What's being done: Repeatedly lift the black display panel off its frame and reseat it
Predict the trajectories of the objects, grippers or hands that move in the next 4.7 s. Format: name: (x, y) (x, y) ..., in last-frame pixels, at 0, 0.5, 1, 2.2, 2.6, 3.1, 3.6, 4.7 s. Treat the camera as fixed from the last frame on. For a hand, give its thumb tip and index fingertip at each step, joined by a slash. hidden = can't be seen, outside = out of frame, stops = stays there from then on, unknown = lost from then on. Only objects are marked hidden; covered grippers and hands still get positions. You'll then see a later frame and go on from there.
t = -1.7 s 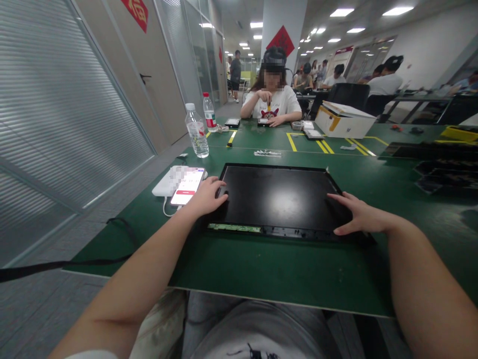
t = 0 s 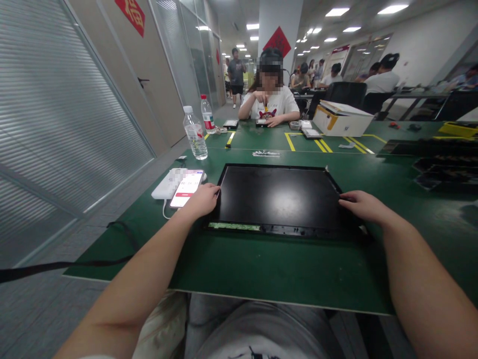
left hand: (217, 196)/(223, 192) (215, 197)/(222, 190) (218, 196)/(223, 187) (226, 203)/(225, 189) (215, 195)/(218, 196) (214, 195)/(218, 195) (222, 188)/(218, 185) (232, 194)/(227, 185)
right hand: (335, 201)/(333, 199) (344, 206)/(336, 199) (346, 207)/(336, 199) (350, 207)/(339, 198) (349, 206)/(339, 198) (348, 205)/(339, 198) stops

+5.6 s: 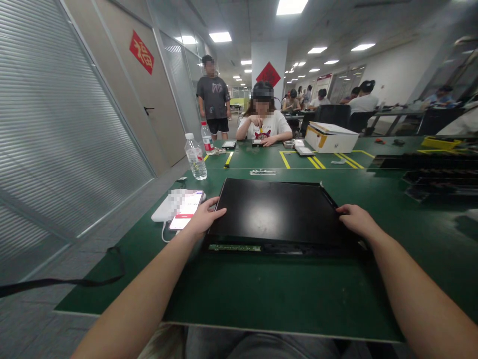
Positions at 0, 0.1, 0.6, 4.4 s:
black display panel: (276, 210) (276, 210) (274, 209) (382, 194)
left hand: (230, 211)/(225, 199) (230, 211)/(225, 200) (229, 206)/(225, 196) (235, 225)/(234, 213)
right hand: (342, 219)/(334, 214) (342, 219)/(334, 214) (338, 216)/(333, 211) (388, 214)/(409, 215)

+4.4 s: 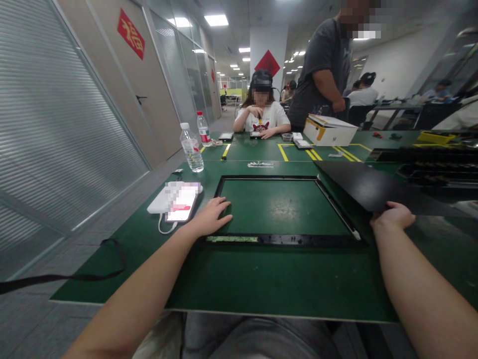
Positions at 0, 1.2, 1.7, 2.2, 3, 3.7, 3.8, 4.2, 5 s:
black display panel: (377, 186) hidden (332, 174) (294, 192) (264, 191) (268, 196) stops
left hand: (232, 216)/(232, 205) (232, 216)/(232, 205) (226, 198)/(225, 189) (218, 192)/(223, 188) (204, 186)/(209, 172) (216, 194)/(215, 185) (217, 195)/(216, 186) (217, 195)/(215, 186) (222, 198)/(218, 187)

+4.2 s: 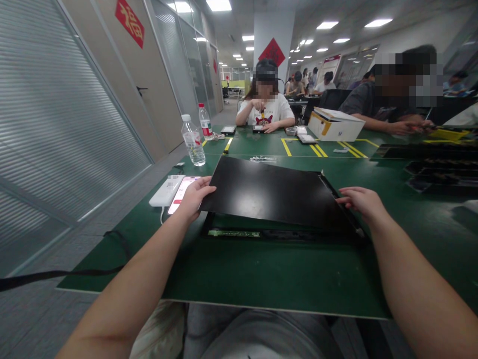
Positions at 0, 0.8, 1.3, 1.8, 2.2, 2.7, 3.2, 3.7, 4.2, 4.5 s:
left hand: (219, 190)/(216, 181) (223, 193)/(220, 181) (225, 196)/(222, 188) stops

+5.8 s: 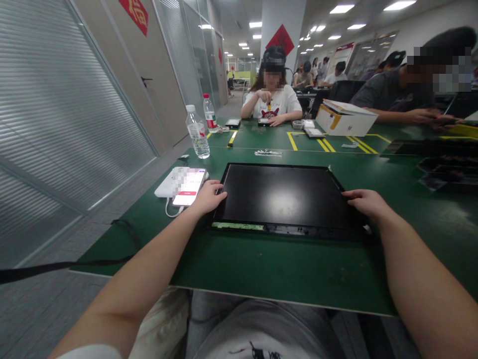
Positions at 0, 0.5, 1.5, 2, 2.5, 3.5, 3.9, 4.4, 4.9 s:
left hand: (227, 194)/(226, 191) (226, 194)/(226, 191) (231, 200)/(230, 189) (230, 220)/(239, 198) (230, 220)/(242, 200) (219, 194)/(224, 189) stops

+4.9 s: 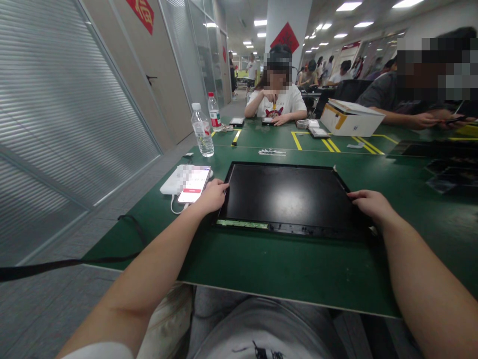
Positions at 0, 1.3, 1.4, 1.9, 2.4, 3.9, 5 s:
left hand: (223, 193)/(230, 187) (223, 194)/(230, 186) (223, 194)/(230, 186) (221, 193)/(229, 186) (236, 197)/(236, 187) (230, 191)/(229, 171) (233, 192)/(231, 175)

